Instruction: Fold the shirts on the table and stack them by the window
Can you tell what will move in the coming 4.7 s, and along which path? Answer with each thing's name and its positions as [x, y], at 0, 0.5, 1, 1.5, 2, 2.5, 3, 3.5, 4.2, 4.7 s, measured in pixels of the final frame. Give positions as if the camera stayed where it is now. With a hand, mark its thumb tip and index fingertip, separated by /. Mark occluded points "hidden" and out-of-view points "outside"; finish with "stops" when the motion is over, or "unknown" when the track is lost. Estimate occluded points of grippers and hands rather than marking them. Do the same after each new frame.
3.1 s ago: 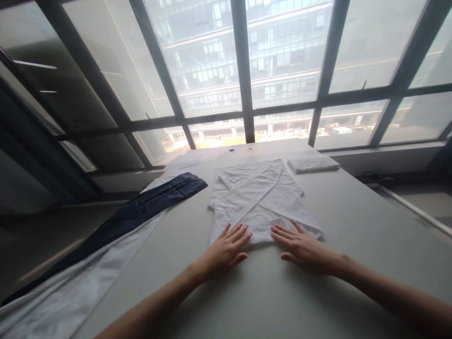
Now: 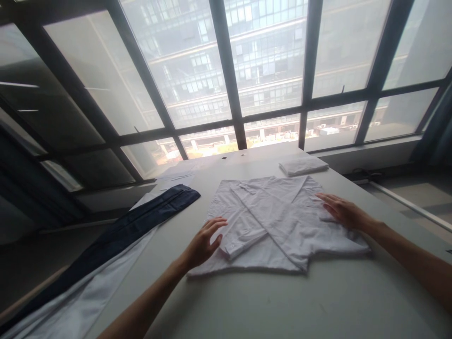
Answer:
left hand: [220, 234]/[230, 225] [260, 212]/[262, 203] stops
right hand: [324, 205]/[313, 197] [324, 207]/[315, 202] [294, 175]/[285, 185] [296, 170]/[283, 169] [284, 170]/[278, 169] [305, 166]/[300, 164] [314, 216]/[301, 220] [344, 211]/[333, 210] [304, 199]/[303, 192] [314, 194]/[312, 186]

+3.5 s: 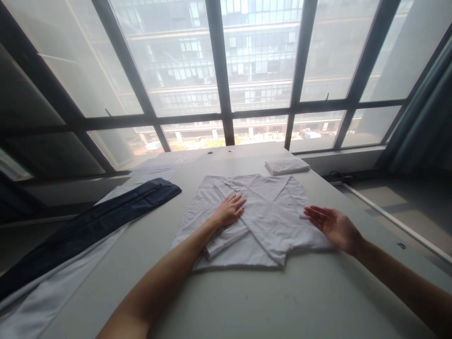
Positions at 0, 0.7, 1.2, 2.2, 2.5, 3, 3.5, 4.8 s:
left hand: [243, 209]/[246, 201] [243, 209]/[246, 201] [244, 209]/[246, 201] [242, 203]/[244, 197] [233, 195]/[235, 191] [210, 200]/[211, 193] [193, 206]/[194, 199] [193, 207]/[194, 200]
right hand: [321, 211]/[312, 210] [286, 199]/[286, 191] [295, 194]/[294, 186] [304, 188]/[299, 184] [311, 187]/[308, 185] [305, 187]/[302, 185] [285, 203]/[280, 199] [294, 193]/[287, 196]

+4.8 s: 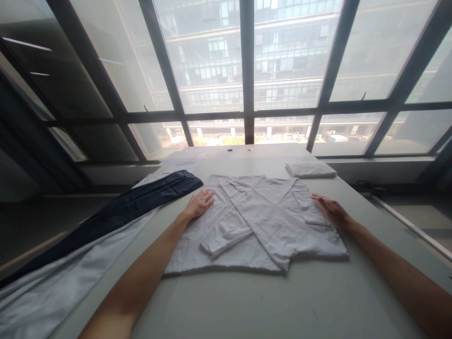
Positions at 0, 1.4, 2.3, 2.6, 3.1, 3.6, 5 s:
left hand: [212, 200]/[214, 193] [213, 200]/[214, 193] [216, 198]/[217, 192] [222, 205]/[223, 196] [222, 205]/[223, 196] [221, 203]/[224, 197] [187, 275]/[192, 254]
right hand: [317, 198]/[308, 200] [317, 199]/[308, 200] [316, 199]/[309, 198] [314, 200]/[309, 199] [314, 200]/[308, 199] [314, 200]/[308, 199] [333, 265]/[322, 243]

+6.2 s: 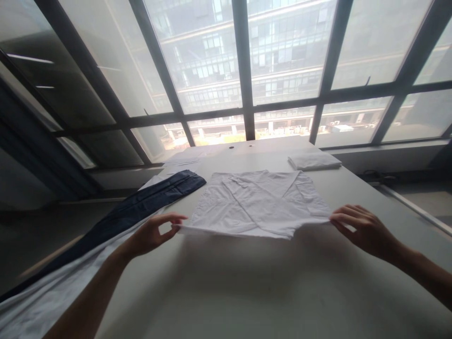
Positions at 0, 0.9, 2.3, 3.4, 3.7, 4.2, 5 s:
left hand: [180, 228]/[185, 220] [204, 201]/[204, 199] [229, 213]/[227, 203] [255, 212]/[257, 200] [234, 211]/[233, 199] [205, 213]/[202, 203] [205, 206]/[200, 195]
right hand: [333, 225]/[330, 225] [311, 198]/[311, 199] [279, 229]/[269, 213] [293, 209]/[289, 197] [293, 209]/[289, 193] [319, 187]/[315, 176] [315, 192]/[314, 174]

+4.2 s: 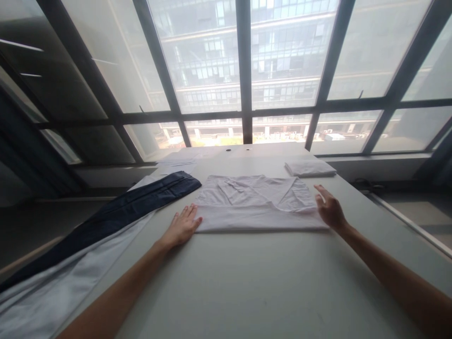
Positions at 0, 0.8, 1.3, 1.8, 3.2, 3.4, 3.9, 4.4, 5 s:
left hand: [199, 219]/[196, 208] [199, 212]/[195, 199] [215, 222]/[213, 209] [208, 216]/[208, 207] [222, 231]/[225, 215] [223, 233]/[228, 216] [222, 234]/[228, 217] [213, 225]/[216, 211] [222, 236]/[228, 217]
right hand: [316, 196]/[312, 184] [312, 200]/[311, 183] [292, 216]/[289, 201] [290, 216]/[285, 202] [292, 225]/[292, 230] [292, 225]/[292, 230] [294, 221]/[288, 224] [290, 222]/[282, 220] [288, 227]/[277, 222]

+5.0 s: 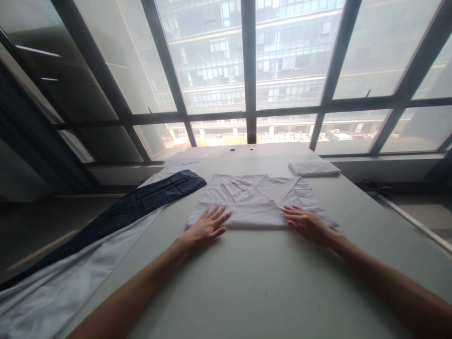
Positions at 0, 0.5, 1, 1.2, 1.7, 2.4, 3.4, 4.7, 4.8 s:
white long-sleeved shirt: [261, 202] [260, 202] [259, 214] [260, 217] [256, 221] [259, 217] [258, 222] stops
left hand: [226, 231]/[232, 213] [225, 237]/[233, 219] [222, 244]/[233, 226] [219, 196]/[222, 188] [217, 182]/[223, 181] [212, 178]/[214, 179] [206, 211]/[212, 210] [200, 192]/[202, 188] [199, 192]/[201, 187]
right hand: [290, 224]/[279, 219] [288, 226]/[283, 228] [298, 232]/[292, 233] [293, 194]/[290, 194] [288, 183]/[283, 181] [294, 184]/[292, 185] [306, 202]/[302, 206] [270, 199]/[270, 190] [270, 199]/[270, 190]

